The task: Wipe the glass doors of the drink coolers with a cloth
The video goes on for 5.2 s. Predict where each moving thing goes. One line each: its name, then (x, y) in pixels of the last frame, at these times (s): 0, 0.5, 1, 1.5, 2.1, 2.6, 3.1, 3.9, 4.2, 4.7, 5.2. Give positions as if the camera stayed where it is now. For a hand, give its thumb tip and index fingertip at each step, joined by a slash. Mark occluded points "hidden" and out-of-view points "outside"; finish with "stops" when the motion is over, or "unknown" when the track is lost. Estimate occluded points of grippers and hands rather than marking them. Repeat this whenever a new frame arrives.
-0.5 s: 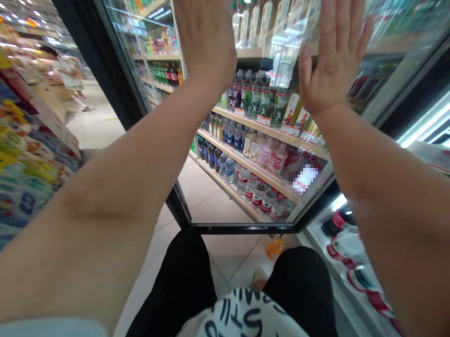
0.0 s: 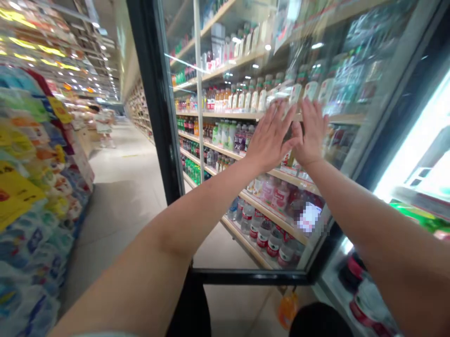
small white patterned cloth: (283, 110) (273, 126) (279, 112) (284, 115) (281, 105) (275, 102) (271, 108) (266, 111) (265, 107) (256, 110) (255, 100)
left hand: (298, 139)/(296, 108) (246, 129)/(248, 101) (242, 132)/(243, 104) (242, 131)/(239, 105) (244, 133)/(239, 104) (244, 134)/(240, 103) (240, 135)/(239, 103) stops
right hand: (291, 124)/(295, 100) (277, 137)/(267, 113) (275, 128)/(272, 102) (277, 131)/(275, 107) (281, 127)/(276, 103) (274, 127)/(267, 100) (268, 126)/(261, 98) (266, 128)/(257, 103) (266, 126)/(259, 102) (257, 129)/(249, 106) (258, 126)/(247, 101)

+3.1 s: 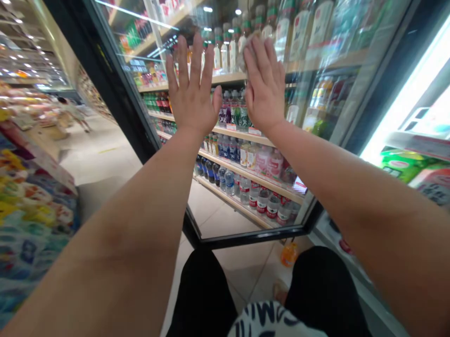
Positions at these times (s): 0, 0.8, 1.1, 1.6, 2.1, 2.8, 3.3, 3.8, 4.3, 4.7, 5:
small white patterned cloth: (255, 50) (248, 56) (247, 49) (235, 55) (231, 38) (226, 36) (228, 45) (231, 51) (232, 27) (232, 29) (238, 56)
left hand: (221, 97)/(211, 47) (218, 97)/(211, 47) (217, 93)/(211, 47) (217, 93)/(211, 47) (220, 95)/(213, 47) (221, 92)/(214, 46) (223, 91)/(217, 46) (224, 92)/(217, 46) (221, 94)/(214, 46) (223, 92)/(217, 47) (214, 67)/(209, 29)
right hand: (253, 78)/(239, 36) (251, 81)/(235, 45) (250, 78)/(237, 42) (241, 84)/(226, 52) (241, 78)/(221, 42) (237, 77)/(220, 38) (237, 79)/(219, 45) (238, 83)/(220, 48) (245, 73)/(228, 29) (248, 72)/(229, 25) (244, 96)/(223, 58)

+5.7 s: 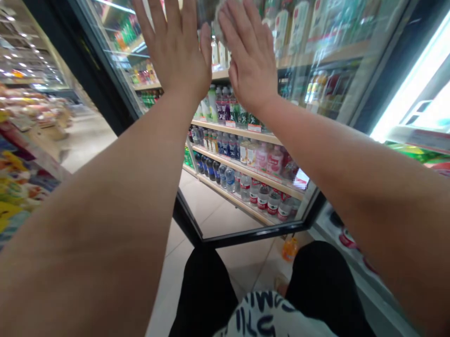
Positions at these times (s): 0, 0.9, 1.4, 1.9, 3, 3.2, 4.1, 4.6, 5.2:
small white patterned cloth: (225, 21) (247, 25) (258, 27) hidden (318, 34) (332, 38) (344, 43) (319, 22) (259, 37)
left hand: (203, 27)/outside (195, 33)/outside (197, 33)/outside (200, 32)/outside (201, 28)/outside (202, 31)/outside stops
right hand: (243, 59)/(220, 5) (255, 53)/outside (274, 55)/(262, 2) (291, 55)/(289, 4) (313, 69)/(323, 23) (322, 69)/(337, 26) (329, 66)/(354, 27) (313, 56)/(326, 16) (262, 62)/(258, 13)

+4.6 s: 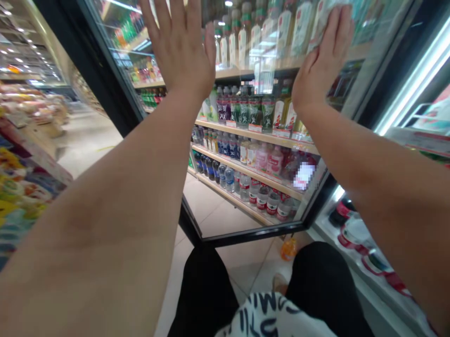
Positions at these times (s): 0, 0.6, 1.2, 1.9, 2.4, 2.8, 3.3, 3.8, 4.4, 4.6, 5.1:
small white patterned cloth: (325, 23) (265, 37) (244, 11) (224, 10) (233, 20) (245, 35) (253, 40) (267, 24) (283, 47) (290, 40) (307, 71)
right hand: (318, 56)/(332, 18) (268, 61)/(265, 12) (247, 56)/(237, 5) (231, 46)/outside (241, 53)/(228, 4) (253, 66)/(236, 22) (259, 75)/(242, 34) (271, 71)/(263, 23) (283, 78)/(277, 37) (286, 78)/(283, 41) (303, 90)/(307, 53)

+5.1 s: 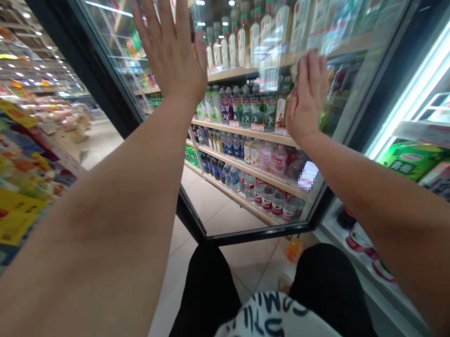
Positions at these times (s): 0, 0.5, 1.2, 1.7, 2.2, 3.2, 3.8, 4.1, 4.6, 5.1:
small white patterned cloth: (301, 68) (319, 67) (335, 64) (328, 51) (296, 42) (222, 47) (217, 40) (220, 66) (218, 68) (215, 85)
left hand: (194, 39)/outside (193, 41)/outside (198, 46)/outside (200, 36)/outside (201, 40)/outside (197, 35)/outside (212, 66)/(220, 26) (214, 56)/(223, 48) (238, 79)/(233, 54) (231, 110)/(228, 68)
right hand: (298, 88)/(300, 50) (313, 86)/(319, 46) (328, 74)/(344, 38) (315, 76)/(328, 34) (286, 79)/(298, 34) (231, 84)/(207, 45) (215, 52)/outside (268, 72)/(271, 31) (268, 78)/(267, 36) (269, 78)/(270, 37)

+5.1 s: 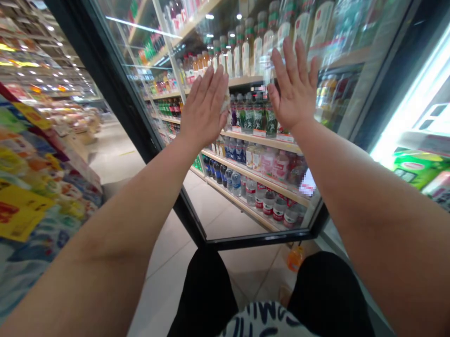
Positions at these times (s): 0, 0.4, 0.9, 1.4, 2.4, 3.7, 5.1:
small white patterned cloth: (219, 94) (179, 63) (178, 51) (186, 73) (192, 41) (220, 49) (221, 122)
left hand: (233, 117)/(232, 78) (196, 81)/(190, 49) (200, 84)/(191, 47) (204, 92)/(203, 55) (203, 70)/(211, 35) (233, 78)/(244, 50) (221, 123)/(236, 110)

